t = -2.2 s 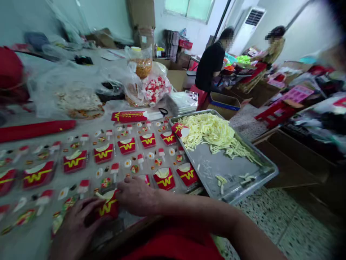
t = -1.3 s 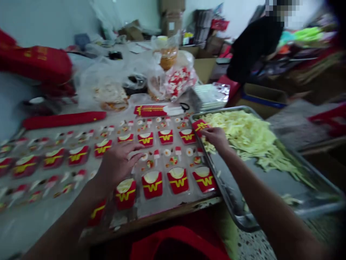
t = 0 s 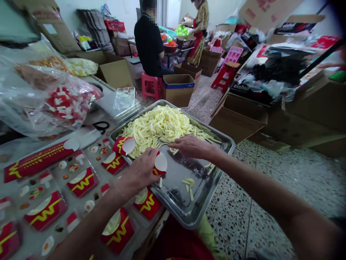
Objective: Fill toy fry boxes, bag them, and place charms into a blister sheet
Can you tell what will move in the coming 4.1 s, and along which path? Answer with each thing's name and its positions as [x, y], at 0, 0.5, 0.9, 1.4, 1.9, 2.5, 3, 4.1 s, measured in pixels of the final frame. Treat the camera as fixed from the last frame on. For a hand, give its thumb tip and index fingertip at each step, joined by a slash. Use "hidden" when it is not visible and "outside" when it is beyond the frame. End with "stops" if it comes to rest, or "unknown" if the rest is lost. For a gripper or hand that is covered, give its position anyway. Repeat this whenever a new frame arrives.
red toy fry box with yellow W: [158, 164] [167, 160] [167, 157] [165, 152] [156, 157] [131, 165] [131, 171] [143, 164]
left hand: [161, 172]/[160, 153] [167, 167]/[165, 153] [170, 162]/[166, 146] [169, 157]/[166, 143] [163, 165]/[155, 143] [140, 171]/[128, 149] [142, 179]/[131, 154] [151, 166]/[145, 151]
right hand: [181, 149]/[170, 147] [174, 152]/[173, 152] [171, 156]/[169, 162] [173, 159]/[169, 155] [189, 157]/[186, 143] [169, 159]/[173, 158] [161, 169]/[161, 168] [148, 159]/[148, 163]

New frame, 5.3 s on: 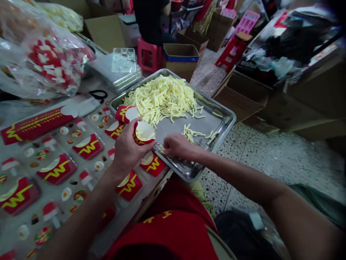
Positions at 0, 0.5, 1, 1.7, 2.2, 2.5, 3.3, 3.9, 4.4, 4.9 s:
red toy fry box with yellow W: [144, 134] [152, 139] [177, 139] [173, 132] [127, 160] outside hidden hidden hidden hidden
red toy fry box with yellow W: [126, 114] [126, 114] [126, 114] [126, 114] [126, 114] [126, 114] [126, 114] [126, 114] [120, 121] [161, 129]
left hand: [154, 141]/[141, 120] [163, 147]/[151, 125] [180, 147]/[176, 127] [177, 139]/[172, 125] [140, 163]/[121, 150] outside unknown
right hand: [167, 151]/[166, 150] [222, 125]/[218, 124] [215, 135]/[211, 137] [177, 133]/[180, 136] [126, 166]/[131, 171] outside unknown

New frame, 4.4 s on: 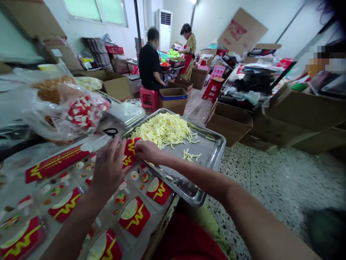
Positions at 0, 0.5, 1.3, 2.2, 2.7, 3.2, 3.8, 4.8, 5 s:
red toy fry box with yellow W: [130, 152] [164, 155] [178, 153] [170, 150] [165, 153] [170, 161] [171, 157] [162, 147] [162, 146]
left hand: [131, 164]/[129, 143] [169, 161]/[163, 144] [182, 159]/[176, 147] [178, 156]/[169, 143] [175, 161]/[165, 144] [176, 172]/[170, 153] [177, 162]/[171, 151] [173, 151]/[162, 140] [172, 152]/[161, 140]
right hand: [136, 154]/[137, 153] [196, 154]/[185, 151] [184, 147]/[180, 146] [179, 143]/[174, 141] [190, 156]/[187, 156] [188, 163]/[184, 160] [176, 157]/[173, 158] [193, 142]/[191, 141] [202, 155]/[200, 156]

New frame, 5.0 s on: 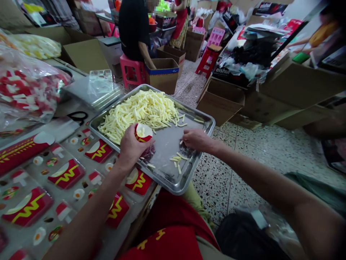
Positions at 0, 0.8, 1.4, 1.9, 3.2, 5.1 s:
red toy fry box with yellow W: [143, 134] [152, 138] [158, 140] [164, 141] hidden hidden
small bunch of yellow toy fries: hidden hidden [190, 119] [165, 138] hidden hidden
left hand: [153, 141]/[140, 127] [159, 144]/[148, 129] [163, 148]/[155, 132] [167, 149]/[160, 135] unknown
right hand: [189, 141]/[186, 142] [190, 121]/[185, 113] [190, 123]/[190, 122] [170, 140]/[171, 140] unknown

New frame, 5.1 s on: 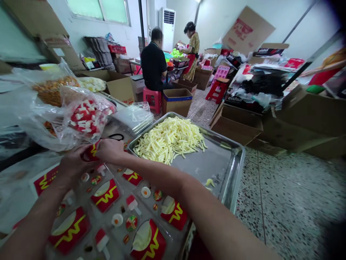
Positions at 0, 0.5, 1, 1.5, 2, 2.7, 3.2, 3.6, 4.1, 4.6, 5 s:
red toy fry box with yellow W: [92, 152] [121, 158] [147, 162] [163, 167] [167, 171] [175, 178] [189, 164] [190, 151] [192, 156] [188, 148] [184, 151]
left hand: [103, 157]/[95, 145] [135, 160]/[114, 145] [159, 167]/[142, 150] [172, 175]/[161, 152] [176, 179]/[162, 155] [181, 185]/[171, 162] [190, 171]/[186, 154] [197, 157]/[187, 137] [195, 161]/[188, 143] [193, 154]/[184, 135] [191, 157]/[181, 139]
right hand: [99, 154]/[103, 154] [172, 149]/[170, 144] [202, 156]/[196, 156] [213, 163]/[206, 165] [207, 186]/[205, 177] [197, 163]/[197, 162] [194, 162]/[194, 162] [195, 148]/[190, 148] [198, 155]/[197, 154] [205, 143]/[205, 140] [212, 166]/[216, 166]

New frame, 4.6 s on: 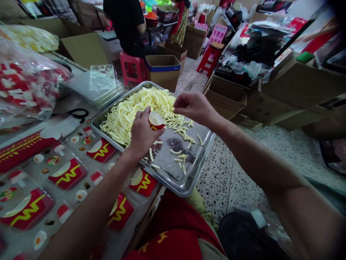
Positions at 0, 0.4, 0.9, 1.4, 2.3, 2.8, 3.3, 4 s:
red toy fry box with yellow W: [156, 121] [152, 125] [160, 140] [175, 144] [131, 124] [118, 137] [149, 145] [120, 169]
small bunch of yellow toy fries: hidden [185, 135] [190, 136] [173, 137] hidden hidden hidden hidden
left hand: [162, 128]/[151, 106] [160, 132]/[148, 111] [166, 149]/[158, 127] [173, 145]/[171, 127] [140, 129]/[124, 109] [131, 141]/[113, 122] [154, 153]/[146, 131] [136, 171]/[115, 153]
right hand: [174, 115]/[174, 112] [185, 140]/[189, 140] [189, 132]/[194, 131] [177, 140]/[177, 144] [154, 144]/[156, 144] [153, 157]/[155, 161] [177, 154]/[175, 154] [122, 169]/[115, 163]

